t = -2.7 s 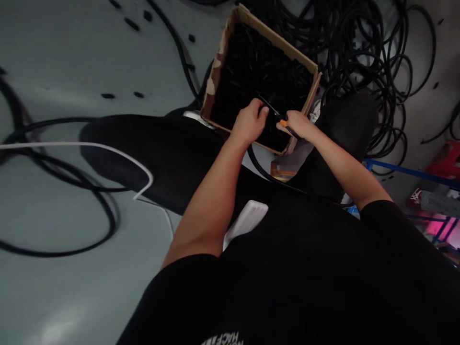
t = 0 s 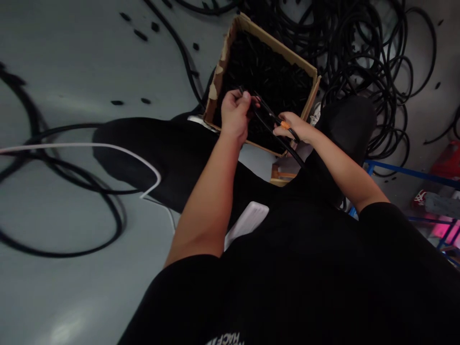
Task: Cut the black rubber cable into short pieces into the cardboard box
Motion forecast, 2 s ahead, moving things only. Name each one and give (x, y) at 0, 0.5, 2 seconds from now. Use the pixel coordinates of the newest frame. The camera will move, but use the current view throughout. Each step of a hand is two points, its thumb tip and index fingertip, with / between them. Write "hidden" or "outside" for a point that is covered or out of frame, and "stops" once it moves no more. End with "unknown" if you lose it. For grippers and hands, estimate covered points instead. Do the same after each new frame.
orange and black scissors: (281, 123) (283, 113) hidden
long black rubber cable: (267, 127) (261, 145) (252, 162)
left hand: (251, 88)/(248, 94) (255, 84)/(258, 97) (271, 119)/(268, 117)
right hand: (272, 131)/(277, 127) (274, 121)/(280, 118) unknown

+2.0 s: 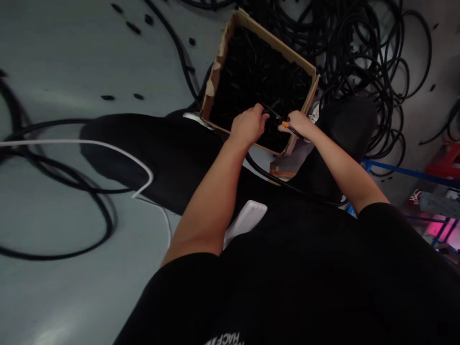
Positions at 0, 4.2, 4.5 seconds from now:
left hand: (269, 118)/(266, 115) (268, 102)/(260, 105) (269, 109)/(262, 109)

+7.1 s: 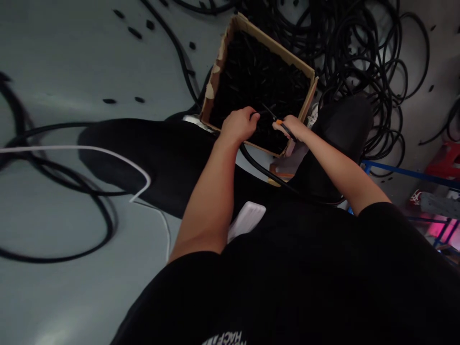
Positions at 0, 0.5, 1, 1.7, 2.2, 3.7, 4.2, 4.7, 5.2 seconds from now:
orange and black scissors: (277, 121) (280, 124) (278, 122) (277, 121) (278, 125) (292, 134) (287, 126) (283, 119) (278, 126)
long black rubber cable: (247, 155) (249, 152) (253, 159) (256, 160) (256, 158) (207, 128) (250, 158) (254, 160) (256, 162)
left hand: (257, 116)/(257, 117) (257, 110)/(251, 110) (264, 120)/(263, 115) (269, 115)/(264, 112) (263, 120)/(263, 117) (123, 12)/(195, 64) (265, 105)/(258, 106) (266, 115)/(264, 111) (261, 124)/(261, 120)
right hand: (273, 125)/(280, 130) (273, 136)/(279, 133) (274, 132)/(276, 132) (259, 119)/(274, 119) (273, 127)/(278, 124) (278, 140)/(280, 135) unknown

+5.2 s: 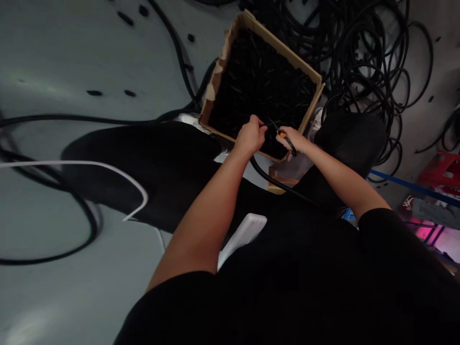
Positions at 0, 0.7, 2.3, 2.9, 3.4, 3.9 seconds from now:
long black rubber cable: (257, 168) (259, 158) (257, 162) (256, 161) (258, 157) (259, 156)
left hand: (263, 129)/(263, 125) (264, 125)/(261, 121) (269, 127)/(266, 122) (267, 126)/(265, 122) (268, 115)/(266, 118) (273, 119)/(268, 120)

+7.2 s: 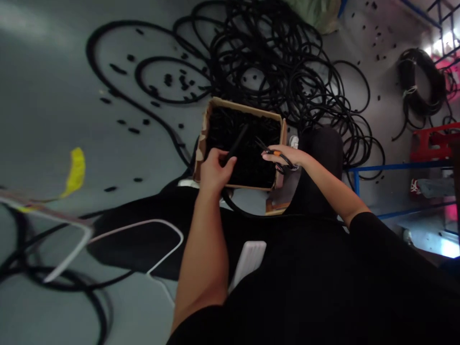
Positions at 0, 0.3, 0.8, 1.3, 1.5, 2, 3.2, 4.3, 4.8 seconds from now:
orange and black scissors: (274, 153) (272, 155) (265, 158) (260, 165) (259, 163) (259, 166) stops
long black rubber cable: (229, 201) (228, 206) (228, 212) (227, 217) (230, 217) (230, 217) (237, 211) (241, 207) (242, 206)
left hand: (233, 159)/(225, 158) (237, 165)/(233, 163) (230, 170)/(233, 167) (229, 173)/(230, 169) (234, 174)/(236, 170) (231, 173)/(230, 171) (238, 169)/(237, 167) (243, 169)/(241, 166) (246, 170)/(246, 168)
right hand: (261, 162)/(262, 159) (261, 160)/(259, 158) (258, 161)/(259, 163) (257, 171)/(254, 170) (254, 169)/(252, 168) (254, 172)/(256, 172) (254, 175)/(255, 173) (256, 171)/(258, 169) (254, 173)/(254, 171)

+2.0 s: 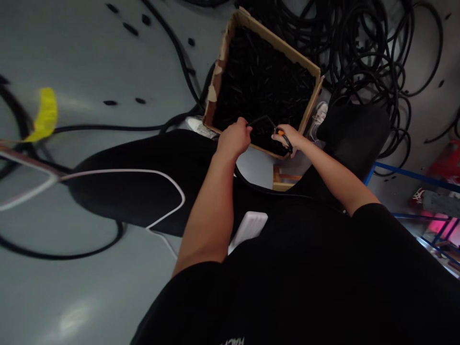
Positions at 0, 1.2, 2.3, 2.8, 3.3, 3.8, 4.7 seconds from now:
long black rubber cable: (238, 174) (245, 170) (250, 168) stops
left hand: (248, 129)/(247, 125) (256, 126)/(255, 123) (262, 128)/(259, 123) (264, 131)/(264, 127) (261, 131)/(256, 125) (262, 133)/(260, 129) (260, 129)/(257, 124)

